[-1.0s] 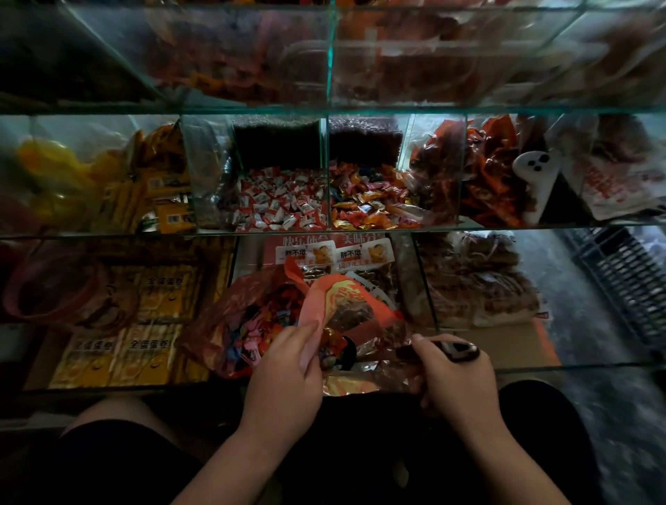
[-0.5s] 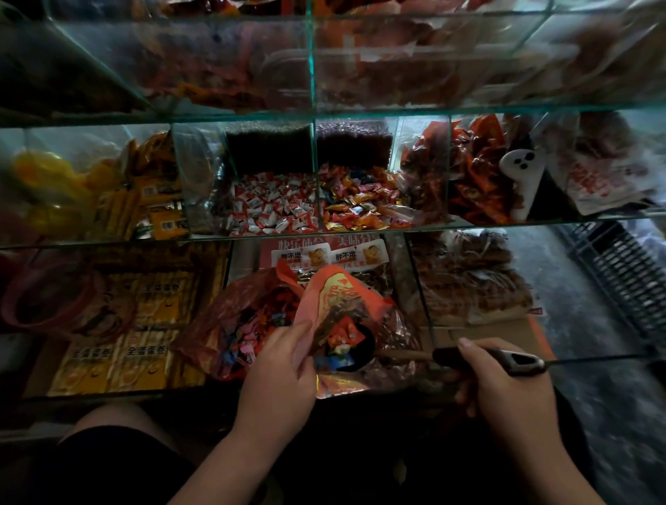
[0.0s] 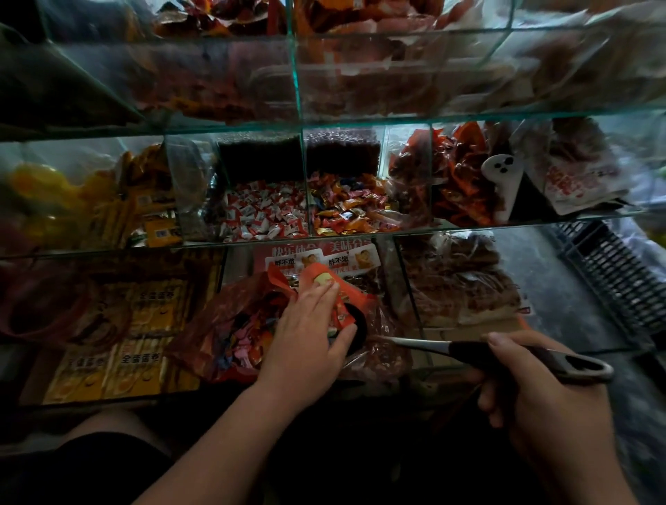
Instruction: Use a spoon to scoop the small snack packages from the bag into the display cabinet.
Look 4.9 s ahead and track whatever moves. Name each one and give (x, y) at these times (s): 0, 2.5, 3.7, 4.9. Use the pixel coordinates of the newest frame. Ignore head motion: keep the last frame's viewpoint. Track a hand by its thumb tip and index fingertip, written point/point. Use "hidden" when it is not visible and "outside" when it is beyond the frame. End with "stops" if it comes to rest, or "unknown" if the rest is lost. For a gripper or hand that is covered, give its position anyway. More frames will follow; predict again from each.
black-handled metal ladle spoon: (458, 350) (391, 355) (407, 355) (494, 351)
red candy bag with gold 520 heart: (356, 328) (338, 326) (342, 331) (374, 325)
scoop of small wrapped candies: hidden hidden (321, 346) (371, 310)
left hand: (353, 321)/(337, 278) (302, 359)/(311, 338) (305, 361)/(301, 319) (370, 301)/(356, 264)
right hand: (488, 334)/(480, 347) (388, 363)/(384, 350) (430, 337)/(423, 341) (546, 339)/(514, 334)

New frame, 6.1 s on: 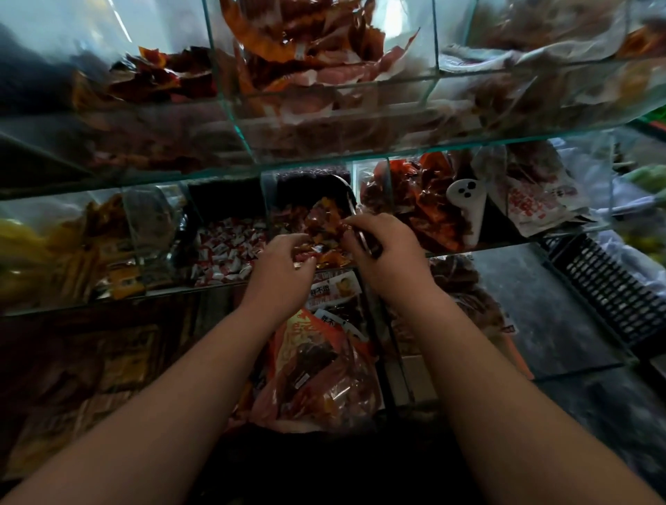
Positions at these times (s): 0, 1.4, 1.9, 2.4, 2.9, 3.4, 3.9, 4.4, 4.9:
black-handled metal ladle spoon: (356, 221) (326, 397) (341, 392) (396, 392) (418, 355) (435, 304) (380, 243) (400, 281) (375, 398)
red candy bag with gold 520 heart: (317, 370) (290, 369) (297, 373) (316, 374) (321, 372) (321, 372) (321, 372) (321, 372) (310, 365)
scoop of small wrapped candies: hidden hidden hidden (302, 375) (307, 334) (325, 269) (319, 228) hidden hidden
left hand: (313, 254)/(307, 234) (263, 396)/(274, 384) (271, 403)/(267, 362) (296, 383)/(282, 340) (320, 318)/(307, 293) (330, 265)/(321, 240) (315, 276)/(302, 249) (296, 300)/(288, 274) (276, 378)/(279, 351)
right hand: (349, 229)/(346, 219) (316, 400)/(317, 397) (332, 389)/(328, 399) (414, 370)/(410, 385) (454, 326)/(439, 352) (483, 285)/(455, 296) (379, 244)/(375, 242) (409, 302)/(408, 282) (397, 415)/(393, 407)

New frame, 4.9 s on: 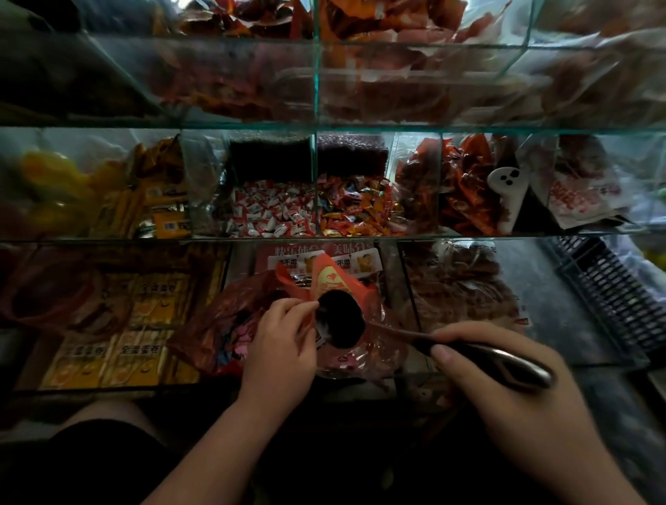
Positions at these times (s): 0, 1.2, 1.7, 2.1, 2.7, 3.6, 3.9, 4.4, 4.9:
black-handled metal ladle spoon: (427, 343) (384, 357) (382, 352) (362, 357) (370, 350) (423, 350) (446, 346) (476, 341) (520, 319)
red candy bag with gold 520 heart: (350, 318) (352, 328) (349, 322) (346, 323) (344, 333) (357, 333) (359, 325) (383, 324) (383, 324)
scoop of small wrapped candies: hidden hidden hidden hidden hidden (323, 341) (328, 332) (358, 309) (389, 288)
left hand: (313, 328)/(317, 304) (322, 340)/(324, 317) (316, 352)/(319, 328) (307, 360)/(311, 340) (301, 361)/(303, 341) (309, 351)/(305, 320) (309, 334)/(297, 310) (368, 308)/(348, 275) (387, 287)/(368, 261)
right hand: (446, 360)/(445, 351) (375, 384)/(370, 363) (376, 364)/(377, 353) (360, 363)/(358, 353) (371, 336)/(369, 339) (463, 335)/(449, 340) (495, 330)/(475, 337) (521, 328)/(501, 330) (576, 305)/(552, 315)

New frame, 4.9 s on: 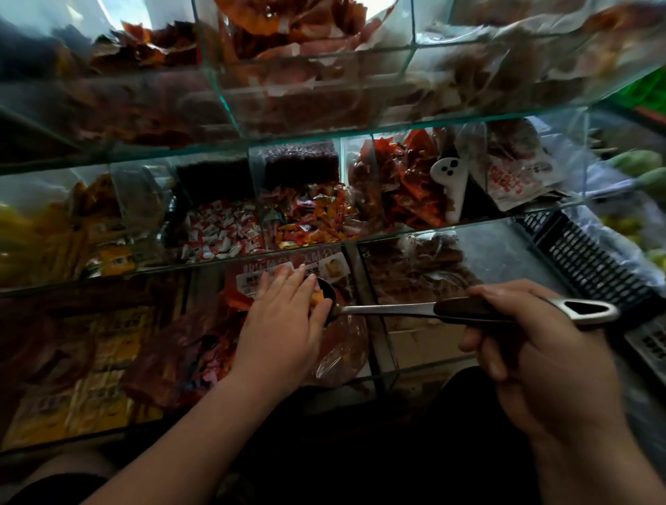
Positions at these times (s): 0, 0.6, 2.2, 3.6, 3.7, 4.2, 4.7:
black-handled metal ladle spoon: (442, 310) (420, 214) (338, 337) (363, 348) (368, 341) (399, 319) (390, 257)
red candy bag with gold 520 heart: (331, 338) (331, 338) (294, 329) (306, 337) (313, 332) (319, 334) (319, 334)
scoop of small wrapped candies: (316, 297) (328, 196) hidden hidden hidden hidden hidden
small orange wrapped candy: hidden hidden hidden (274, 341) (278, 334) (291, 297) (279, 225)
left hand: (327, 294)/(314, 269) (319, 183)/(306, 162) (268, 353)/(259, 359) (258, 359)/(249, 365) (263, 350)/(254, 348) (300, 321)/(284, 290) (305, 263)/(269, 226)
right hand: (489, 289)/(471, 302) (459, 193)/(439, 205) (337, 338)/(339, 335) (401, 327)/(391, 343) (409, 321)/(399, 337) (457, 304)/(434, 307) (455, 254)/(425, 250)

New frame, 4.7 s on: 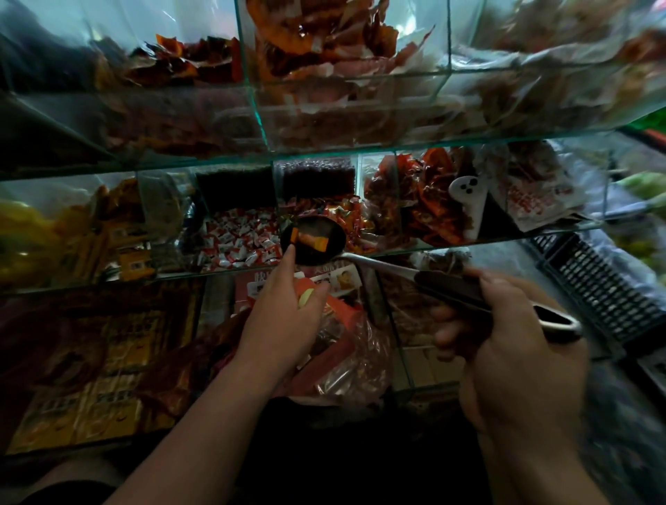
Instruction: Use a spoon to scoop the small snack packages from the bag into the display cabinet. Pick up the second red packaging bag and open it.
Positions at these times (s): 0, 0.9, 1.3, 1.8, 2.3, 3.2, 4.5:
black-handled metal ladle spoon: (421, 278) (398, 262) (358, 332) (256, 325) (265, 349) hidden hidden
red candy bag with gold 520 heart: (335, 349) (335, 349) (335, 349) (335, 349) (335, 349) (314, 295) (312, 319)
left hand: (326, 278)/(291, 239) (294, 290)/(282, 274) (191, 331)/(187, 327) (189, 373)/(185, 372) (303, 413)/(283, 374) (189, 216)/(208, 215) (238, 332)/(245, 317)
right hand: (489, 278)/(459, 272) (457, 265)/(438, 258) (430, 318)/(399, 321) (271, 274)/(274, 293) (308, 321)/(327, 283) (442, 267)/(452, 214) (386, 309)/(372, 283)

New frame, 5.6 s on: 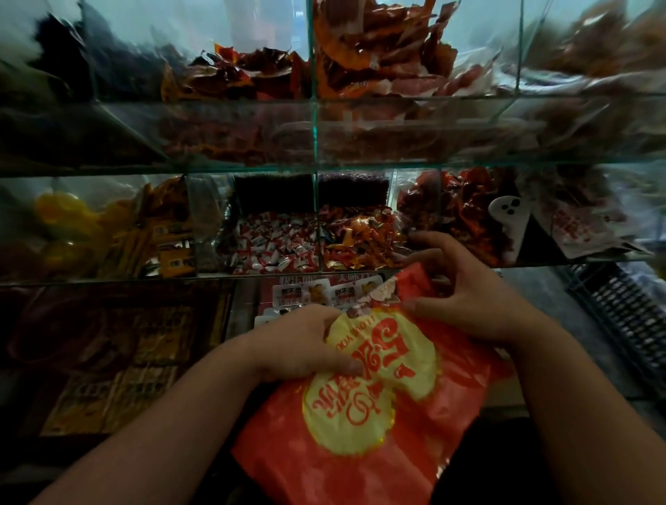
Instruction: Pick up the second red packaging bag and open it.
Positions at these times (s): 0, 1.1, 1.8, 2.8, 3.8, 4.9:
red candy bag with gold 520 heart: (373, 394) (387, 363) (382, 355) (395, 343) (421, 343) (471, 372)
left hand: (362, 367)/(364, 346) (345, 347)/(356, 328) (348, 353)/(346, 310) (330, 347)/(347, 336) (398, 331)/(365, 277) (483, 364)/(467, 350)
right hand: (402, 306)/(409, 230) (427, 352)/(426, 310) (430, 354)/(418, 315) (438, 362)/(438, 346) (435, 341)/(460, 302) (472, 379)/(488, 348)

